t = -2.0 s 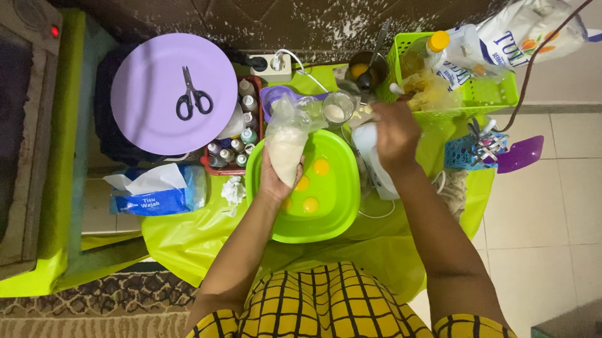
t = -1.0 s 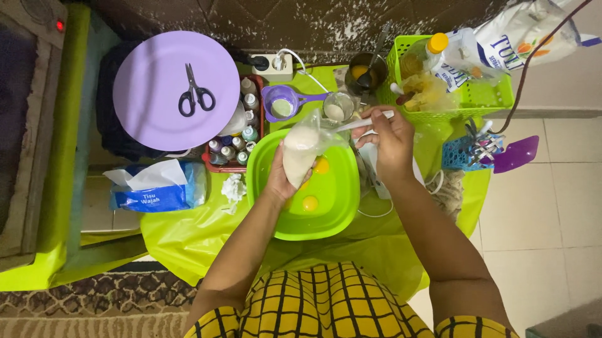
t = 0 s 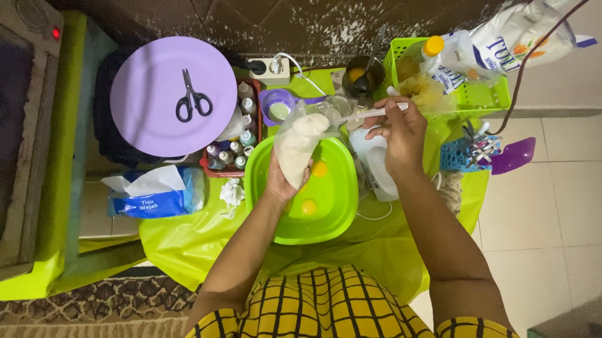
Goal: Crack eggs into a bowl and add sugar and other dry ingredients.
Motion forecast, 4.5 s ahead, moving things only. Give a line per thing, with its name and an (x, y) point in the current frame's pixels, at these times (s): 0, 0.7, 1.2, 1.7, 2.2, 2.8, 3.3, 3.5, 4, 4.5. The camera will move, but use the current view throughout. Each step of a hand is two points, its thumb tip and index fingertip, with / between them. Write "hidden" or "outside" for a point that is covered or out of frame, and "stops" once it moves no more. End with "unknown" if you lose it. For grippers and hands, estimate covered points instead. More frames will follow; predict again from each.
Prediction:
clear plastic bag of sugar: (297, 143) (282, 140) (287, 144) (300, 156) (301, 152) (298, 149) (296, 143) (292, 145) (286, 139) (298, 143)
metal spoon: (356, 115) (377, 101) (345, 121) (332, 128) (328, 150) (344, 130) (353, 117) (364, 106) (361, 105) (339, 135)
left hand: (275, 141)/(299, 146) (261, 143)/(284, 144) (263, 141)/(287, 144) (276, 138)/(299, 145) (271, 137)/(299, 141) (273, 138)/(301, 145) (269, 139)/(297, 144) (266, 139)/(293, 144) (262, 140)/(286, 144) (271, 137)/(296, 144)
right hand: (393, 100)/(382, 104) (414, 96)/(406, 93) (394, 120)/(378, 118) (359, 113)/(349, 118) (340, 147)/(331, 146) (378, 118)/(370, 120) (393, 105)/(383, 107) (409, 97)/(398, 97) (385, 102)/(379, 99) (372, 133)/(359, 132)

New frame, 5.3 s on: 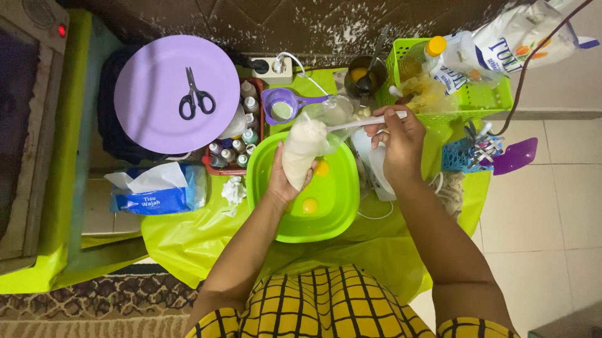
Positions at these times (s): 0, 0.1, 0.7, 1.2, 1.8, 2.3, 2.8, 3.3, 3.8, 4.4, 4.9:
clear plastic bag of sugar: (303, 147) (303, 148) (301, 143) (296, 144) (279, 138) (278, 139) (282, 139) (299, 150) (299, 150) (295, 146) (289, 143)
metal spoon: (351, 124) (351, 124) (361, 112) (383, 95) (355, 106) (349, 108) (390, 84) (328, 135) (346, 128) (379, 104) (367, 108)
left hand: (279, 138)/(305, 145) (279, 139)/(305, 146) (275, 139)/(302, 146) (273, 141)/(298, 148) (255, 144)/(282, 144) (253, 145)/(280, 145) (257, 141)/(282, 144) (274, 134)/(298, 142) (276, 136)/(300, 146) (271, 139)/(295, 146) (265, 140)/(288, 147)
right hand: (390, 110)/(380, 113) (390, 107)/(380, 111) (402, 99)/(392, 101) (433, 84)/(422, 85) (364, 108)/(357, 108) (357, 109)/(352, 109) (439, 88)/(425, 85) (343, 132)/(336, 127) (380, 112)/(371, 115) (427, 96)/(418, 94) (387, 115)/(376, 111)

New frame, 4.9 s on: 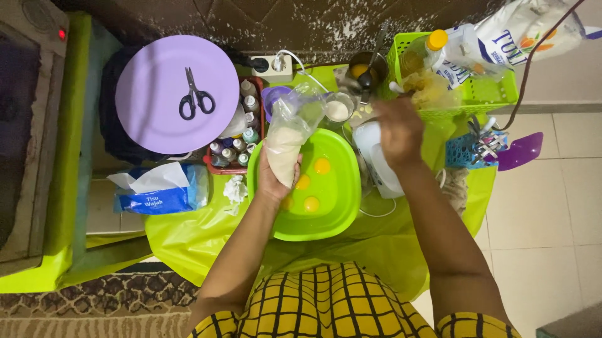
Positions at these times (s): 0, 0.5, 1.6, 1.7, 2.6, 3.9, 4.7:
clear plastic bag of sugar: (287, 140) (299, 144) (300, 152) (299, 150) (286, 140) (489, 90) (460, 81)
metal spoon: (362, 101) (335, 129) (328, 139) (340, 128) (374, 90) (513, 77) hidden
left hand: (263, 138)/(286, 144) (272, 136)/(296, 143) (276, 137)/(298, 146) (276, 137)/(298, 146) (262, 140)/(285, 147) (267, 135)/(287, 129) (259, 140)/(268, 130)
right hand: (383, 108)/(371, 105) (365, 119)/(354, 121) (347, 120)/(341, 122) (369, 110)/(362, 112) (420, 100)/(409, 96) (538, 40)/(530, 44) (510, 53)/(512, 50)

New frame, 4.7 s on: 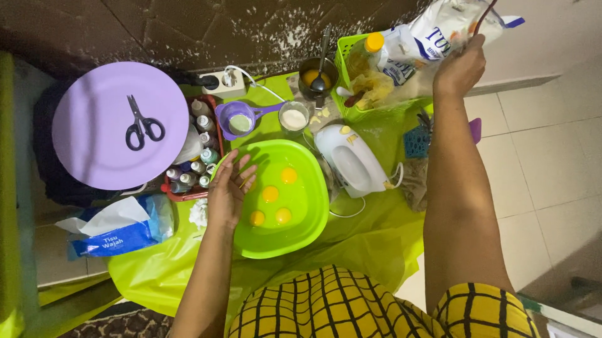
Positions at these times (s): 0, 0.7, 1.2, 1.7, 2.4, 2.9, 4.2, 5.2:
clear plastic bag of sugar: (419, 83) (406, 84) stops
small clear glass: (293, 116) (293, 116) (293, 116) (293, 116) (293, 116) (293, 116) (294, 148) (292, 137)
white Tulip flour bag: (447, 33) (439, 48) (424, 58) (423, 55) (428, 34) (405, 34) stops
left hand: (229, 165)/(237, 152) (236, 162)/(244, 149) (237, 164)/(242, 150) (237, 165)/(243, 151) (232, 163)/(237, 148) (232, 156)/(232, 141) (214, 181)/(212, 171) (224, 191)/(219, 177)
right hand: (462, 48)/(463, 45) (452, 65)/(446, 68) (429, 87)/(436, 87) (464, 52)/(481, 31) (466, 5)/outside (309, 133)/(306, 119) (297, 147)/(286, 131) (302, 144)/(278, 119)

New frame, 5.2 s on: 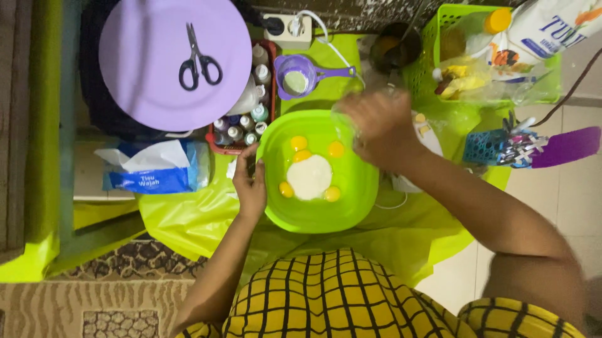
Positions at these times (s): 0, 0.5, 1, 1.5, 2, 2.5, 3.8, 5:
small clear glass: (350, 122) (363, 26) (356, 35) (340, 38) stops
small clear tub of white powder: (247, 100) (247, 100) (247, 100) (247, 100) (247, 100) (227, 99) (319, 191) (324, 201)
clear plastic lid: hidden hidden hidden hidden hidden (233, 97) (314, 176) (307, 180)
left hand: (259, 161)/(257, 145) (264, 167)/(258, 150) (263, 164)/(257, 148) (246, 158)/(239, 142) (192, 130)/(195, 125) (183, 123)/(194, 122) (299, 155)/(312, 156) (306, 158)/(319, 158)
right hand: (356, 132)/(340, 98) (350, 51)/(385, 2) (348, 56)/(379, 10) (323, 127)/(339, 136) (285, 122)/(281, 115) (241, 102)/(245, 98) (329, 138)/(334, 157) (319, 144)/(327, 157)

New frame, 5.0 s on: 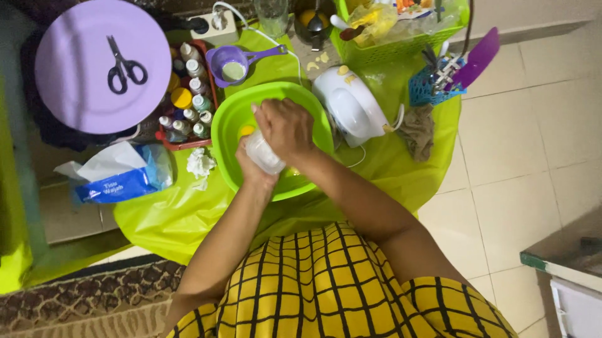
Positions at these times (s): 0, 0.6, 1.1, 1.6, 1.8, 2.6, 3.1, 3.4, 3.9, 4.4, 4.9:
small clear tub of white powder: (263, 153) (250, 135) (254, 151) (275, 144) (275, 140) (280, 133) (279, 133) (277, 136) (274, 137) (262, 136) (241, 146)
clear plastic lid: (262, 150) (254, 131) (296, 129) (301, 108) (294, 103) (294, 100) (295, 102) (294, 104) (293, 105) (286, 101) (277, 107)
small purple measuring spoon: hidden hidden hidden hidden hidden hidden hidden hidden (443, 92) (458, 90) (294, 143)
left hand: (261, 133)/(275, 130) (244, 115)/(257, 110) (247, 125)/(285, 113) (254, 121)/(287, 112) (249, 121)/(279, 109) (250, 121)/(281, 108) (248, 122)/(281, 109) (247, 125)/(280, 111) (246, 125)/(279, 111) (241, 127)/(270, 112) (238, 132)/(268, 115)
right hand: (256, 107)/(269, 120) (240, 95)/(262, 109) (291, 130)/(311, 131) (362, 115)/(364, 113) (421, 111)/(424, 109) (448, 96)/(458, 92) (445, 96)/(450, 100) (439, 96)/(438, 96) (435, 97)/(441, 95) (466, 88)/(472, 91) (306, 155)/(288, 130)

